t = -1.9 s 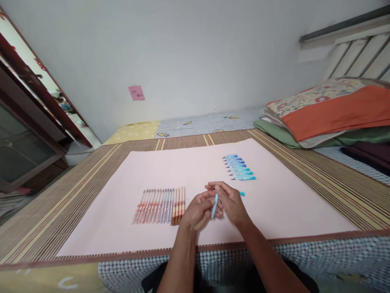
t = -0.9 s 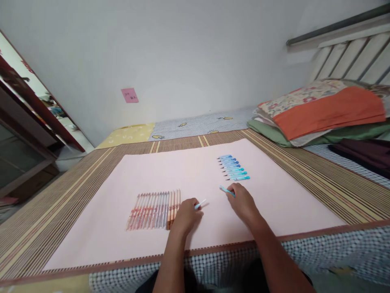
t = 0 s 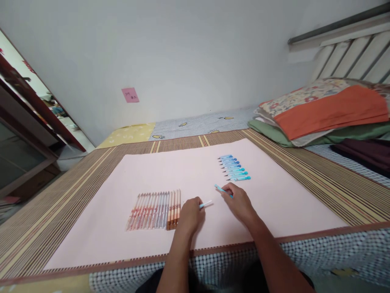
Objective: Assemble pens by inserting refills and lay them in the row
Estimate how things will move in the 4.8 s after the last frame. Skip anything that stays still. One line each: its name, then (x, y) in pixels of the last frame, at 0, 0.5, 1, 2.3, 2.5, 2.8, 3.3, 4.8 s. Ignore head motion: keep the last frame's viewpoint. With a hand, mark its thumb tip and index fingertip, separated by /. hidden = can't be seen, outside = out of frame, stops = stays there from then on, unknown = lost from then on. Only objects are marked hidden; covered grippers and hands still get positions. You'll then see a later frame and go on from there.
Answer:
light blue pen barrel: (203, 205) (185, 193) (188, 192) (187, 193) (187, 193) (189, 192) (192, 194) (205, 193)
teal pen top with round end: (224, 191) (205, 197) (218, 190) (204, 195) (204, 194) (204, 193) (205, 193) (224, 183)
left hand: (201, 209)/(204, 209) (197, 190)/(196, 191) (200, 191)/(198, 192) (200, 189)/(201, 189) (200, 189)/(201, 190) (201, 189)/(202, 190) (202, 189)/(205, 189) (206, 189)/(212, 193)
right hand: (221, 190)/(222, 193) (207, 199)/(206, 200) (209, 192)/(205, 191) (207, 194)/(210, 204) (207, 193)/(210, 203) (207, 193)/(210, 202) (207, 192)/(208, 202) (221, 181)/(221, 182)

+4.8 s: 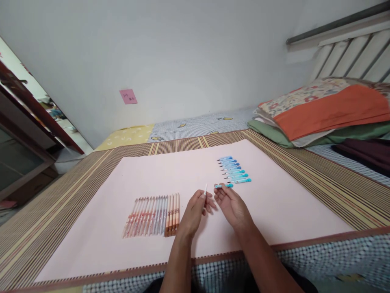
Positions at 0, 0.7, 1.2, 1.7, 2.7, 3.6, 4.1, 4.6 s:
light blue pen barrel: (204, 198) (211, 200) (210, 210) (209, 210) (212, 201) (212, 200) (210, 197) (213, 196)
teal pen top with round end: (224, 186) (224, 182) (219, 188) (216, 186) (218, 182) (218, 182) (226, 182) (229, 181)
left hand: (206, 193)/(212, 197) (213, 198)/(218, 203) (215, 198)/(218, 202) (214, 196)/(218, 198) (219, 199)/(208, 181) (220, 198)/(206, 181) (214, 198)/(215, 204) (214, 197)/(214, 203)
right hand: (221, 185)/(221, 185) (220, 184)/(217, 184) (217, 191)/(212, 191) (213, 195)/(207, 192) (219, 188)/(211, 186) (212, 191)/(216, 198) (217, 186)/(218, 190) (219, 186)/(218, 187)

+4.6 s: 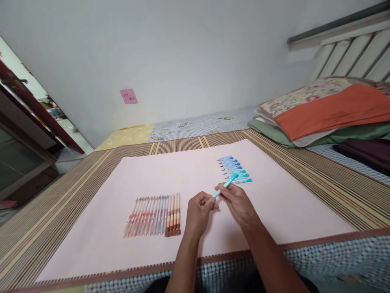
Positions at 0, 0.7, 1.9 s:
light blue pen barrel: (214, 196) (203, 192) (194, 191)
teal pen top with round end: (230, 181) (223, 181) (216, 184)
left hand: (215, 197)/(215, 203) (207, 190)/(204, 193) (197, 188)/(194, 194)
right hand: (220, 186)/(219, 187) (227, 179)/(226, 171) (222, 188)/(220, 176)

